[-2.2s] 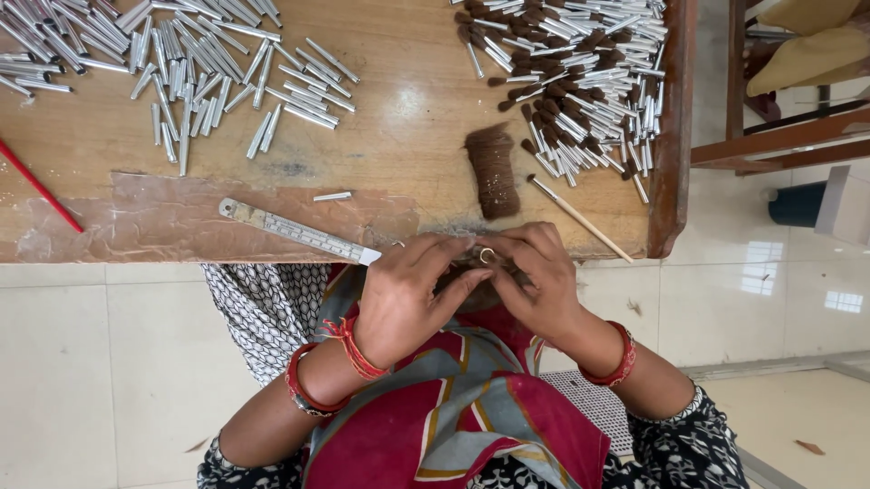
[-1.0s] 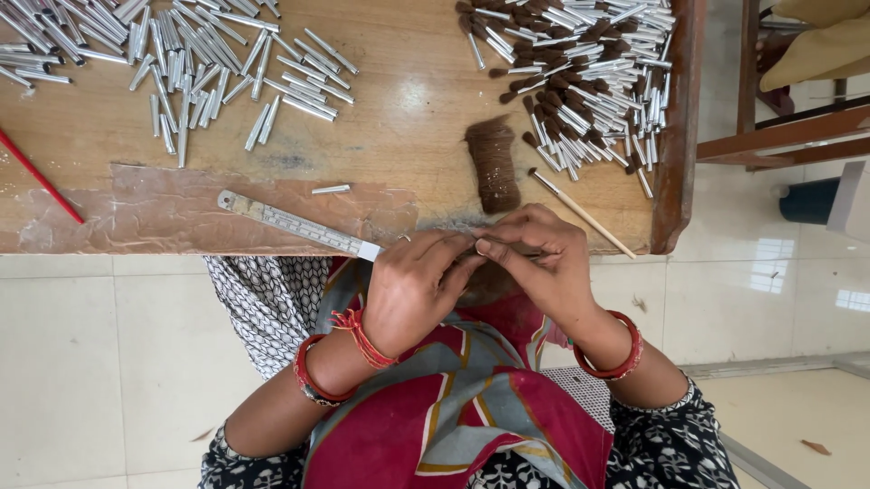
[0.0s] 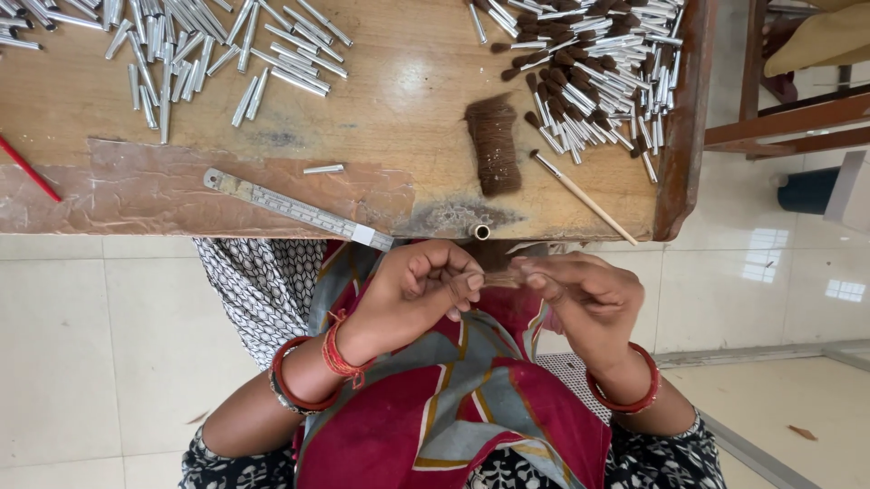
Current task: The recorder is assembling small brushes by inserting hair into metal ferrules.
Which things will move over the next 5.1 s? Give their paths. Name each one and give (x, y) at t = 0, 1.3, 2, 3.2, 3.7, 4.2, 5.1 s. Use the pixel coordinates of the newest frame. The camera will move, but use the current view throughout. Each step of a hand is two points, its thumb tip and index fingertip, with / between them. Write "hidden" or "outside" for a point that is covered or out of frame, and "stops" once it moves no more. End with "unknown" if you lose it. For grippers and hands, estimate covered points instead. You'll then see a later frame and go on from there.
tuft of brown hair: (499, 278) (478, 285) (501, 296) (511, 290) (510, 286) (509, 278) (497, 270)
silver metal ferrule: (324, 168) (368, 207) (489, 292) (486, 282) (488, 279) (485, 272) (481, 257)
left hand: (476, 283)/(478, 282) (368, 212)/(364, 198) (476, 281)/(473, 279) (469, 277)/(467, 267) (474, 275)/(471, 268) (468, 273)/(462, 262) (471, 269)/(470, 253)
right hand: (538, 280)/(531, 268) (509, 292)/(501, 279) (512, 299)/(514, 288) (486, 300)/(508, 239) (506, 300)/(511, 264) (500, 306)/(524, 268) (492, 279)/(501, 255)

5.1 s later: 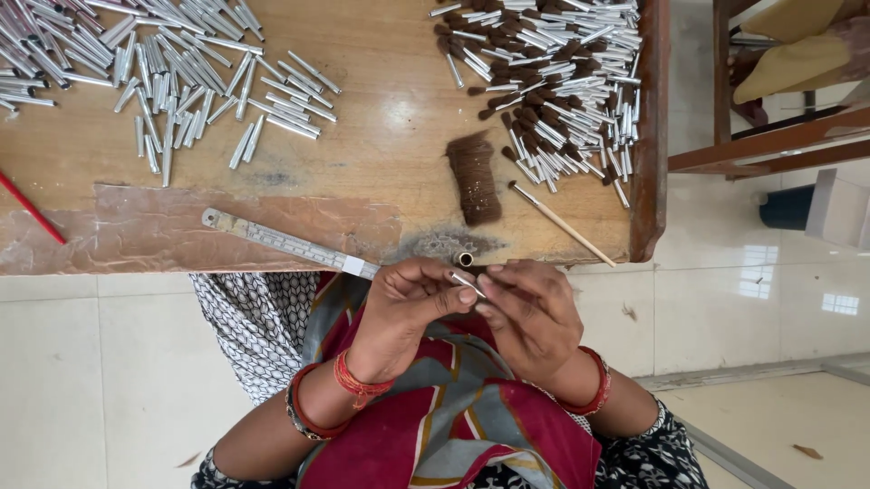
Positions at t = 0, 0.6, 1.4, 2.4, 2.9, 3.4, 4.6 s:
silver metal ferrule: (466, 284) (446, 244) (452, 237) (487, 287) (488, 295) (485, 290) (478, 299)
thin wooden-handled brush: (561, 223) (508, 282) (531, 282) (566, 225) stops
left hand: (459, 295)/(458, 279) (443, 250)/(439, 237) (449, 253)/(442, 235) (483, 304)/(482, 287) (484, 309)/(489, 290) (476, 311)/(467, 291) (472, 316)/(474, 304)
right hand: (479, 303)/(486, 280) (534, 294)/(518, 272) (527, 284)/(515, 262) (498, 289)/(499, 282) (500, 292)/(505, 286) (489, 302)/(490, 291) (493, 297)/(484, 277)

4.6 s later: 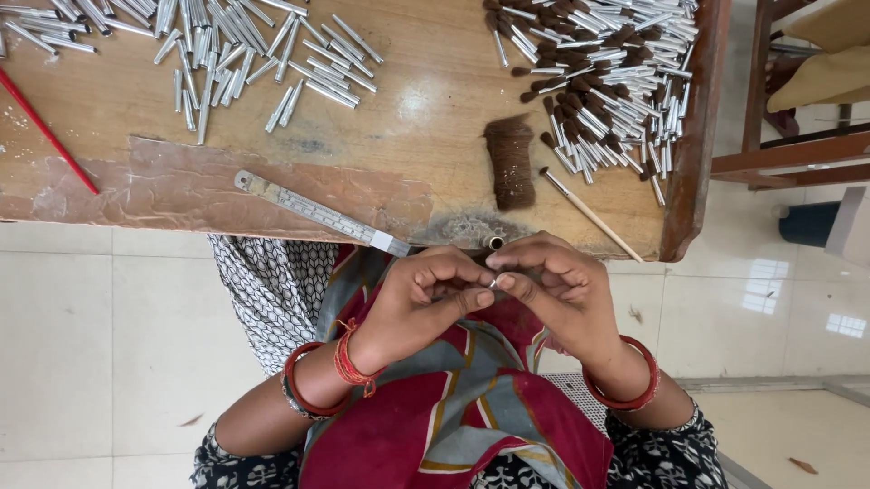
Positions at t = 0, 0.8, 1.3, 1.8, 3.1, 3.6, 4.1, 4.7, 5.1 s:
tuft of brown hair: hidden hidden (432, 287) (400, 264) hidden hidden hidden hidden hidden
silver metal ferrule: (493, 283) (498, 295) (443, 294) (415, 269) hidden hidden hidden hidden hidden
tuft of brown hair: hidden hidden hidden hidden hidden (529, 220) (521, 231) (518, 240) (511, 242)
left hand: (486, 299)/(489, 287) (495, 311)/(494, 295) (431, 301)/(430, 287) (364, 247)/(361, 223) (507, 188)/(517, 133) (511, 191)/(530, 150) (513, 213)/(539, 128) (520, 205)/(548, 126) (481, 205)/(480, 154)
right hand: (510, 281)/(502, 260) (506, 289)/(512, 284) (448, 306)/(454, 278) (430, 283)/(422, 268) (585, 222)/(572, 198) (557, 238)/(528, 216) (531, 242)/(529, 226) (530, 252)/(528, 236) (528, 262)/(518, 239)

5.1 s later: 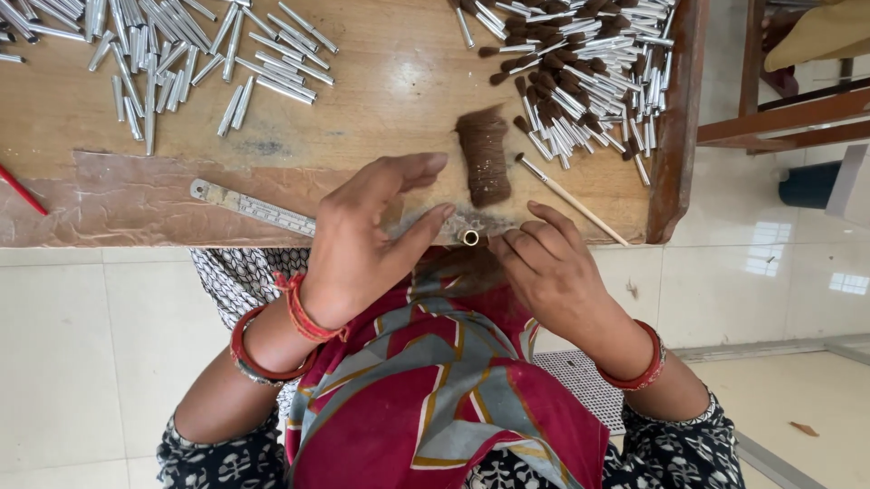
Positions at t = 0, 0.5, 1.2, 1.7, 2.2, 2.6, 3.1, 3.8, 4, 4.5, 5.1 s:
small brass cup: (470, 238) (470, 238) (470, 238) (482, 244) (481, 250) (483, 259) (481, 260) (476, 248) stops
tuft of brown hair: (487, 242) (483, 281) (480, 287) (489, 245) (480, 248) (481, 259) (479, 261) (475, 249) stops
left hand: (444, 213)/(437, 161) (470, 294)/(472, 274) (468, 290)/(470, 293) (466, 257)/(473, 231) (463, 263)/(475, 238) (464, 275)/(457, 211) (462, 280)/(447, 207) (470, 276)/(456, 242) (474, 269)/(458, 239) (463, 255)/(458, 239) (465, 263)/(456, 235)
right hand: (506, 261)/(493, 239) (498, 289)/(493, 275) (498, 289)/(490, 277) (505, 251)/(503, 239) (495, 262)/(494, 229) (485, 281)/(492, 241) (482, 285)/(494, 241) (484, 254)/(481, 231) (488, 256)/(483, 232) (485, 269)/(480, 228) (493, 245)/(489, 231)

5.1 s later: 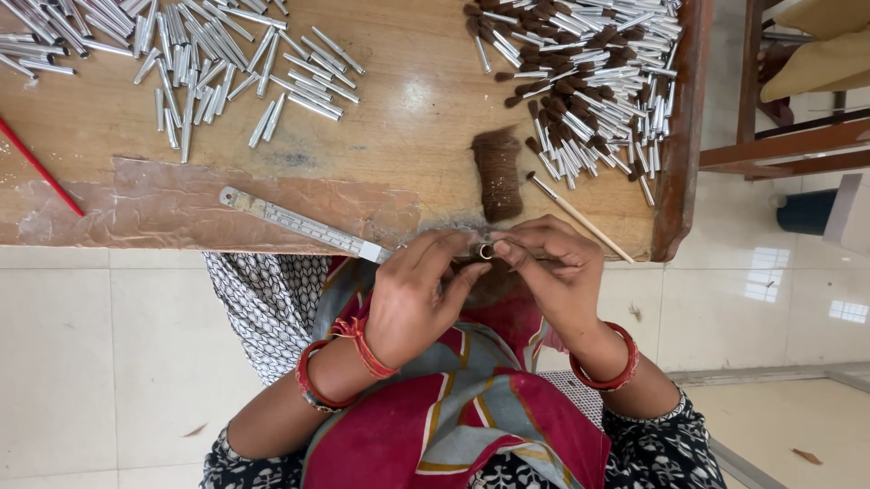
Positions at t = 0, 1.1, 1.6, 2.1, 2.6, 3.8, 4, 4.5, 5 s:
tuft of brown hair: (487, 249) (499, 289) (477, 297) (490, 281) (489, 275) (500, 289) (502, 279) (508, 283) (514, 288)
silver metal ferrule: (243, 86) (243, 86) (243, 86) hidden hidden (491, 287) (490, 275) stops
left hand: (477, 267)/(470, 239) (476, 288)/(477, 289) (475, 302)/(482, 302) (258, 117)/(250, 120) (266, 98)/(260, 82) (478, 275)/(475, 271) (476, 265)/(468, 260) (478, 270)/(472, 265) (473, 274)/(466, 260)
right hand: (503, 251)/(500, 238) (507, 300)/(503, 271) (499, 307)/(488, 288) (520, 282)/(512, 267) (518, 276)/(511, 261) (505, 287)/(510, 277) (509, 281)/(510, 265) (509, 293)/(505, 266) (516, 307)/(524, 256)

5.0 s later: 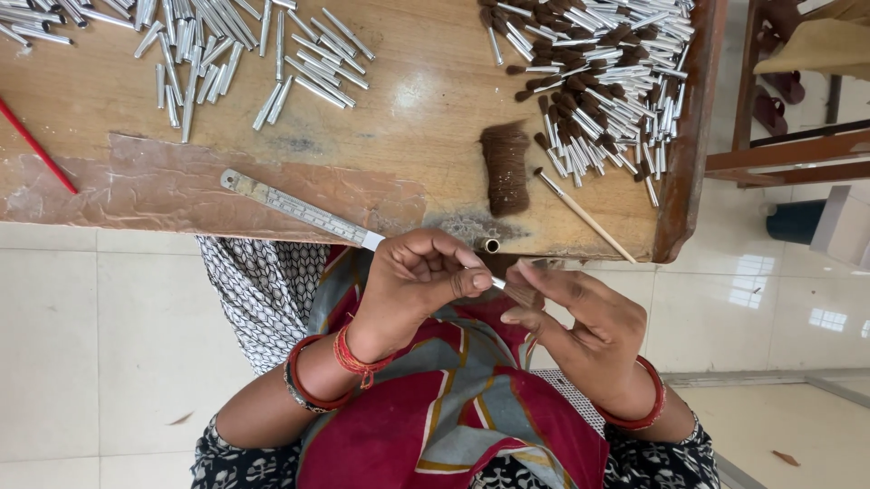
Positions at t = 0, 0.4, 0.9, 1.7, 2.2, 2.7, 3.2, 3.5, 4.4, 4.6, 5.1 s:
thin wooden-handled brush: (586, 215) (586, 215) (586, 215) (581, 233) (532, 274) (585, 235) (591, 224) stops
tuft of brown hair: (518, 292) (515, 296) (514, 284) hidden hidden hidden hidden hidden (419, 279) (397, 272) (387, 263)
silver metal ferrule: (495, 281) (496, 288) (495, 279) (461, 235) (472, 239) (453, 236) (497, 269) (499, 268) (432, 282) (409, 278) (398, 269)
left hand: (477, 276)/(470, 263) (480, 283)/(476, 273) (477, 278)/(466, 270) (462, 242)/(466, 228) (471, 252)/(475, 233) (466, 249)/(471, 224) (491, 283)/(495, 266) (493, 290)/(493, 274) (390, 296)/(387, 280) (348, 272)/(346, 248) (336, 275)/(347, 244)
right hand: (519, 311)/(530, 260) (518, 304)/(520, 276) (499, 307)/(513, 275) (575, 236)/(576, 218) (534, 284)/(535, 269) (577, 238)/(580, 223) (506, 276)/(505, 259) (508, 274)/(511, 264) (448, 293)/(443, 276) (427, 288)/(415, 269) (414, 280)/(402, 263)

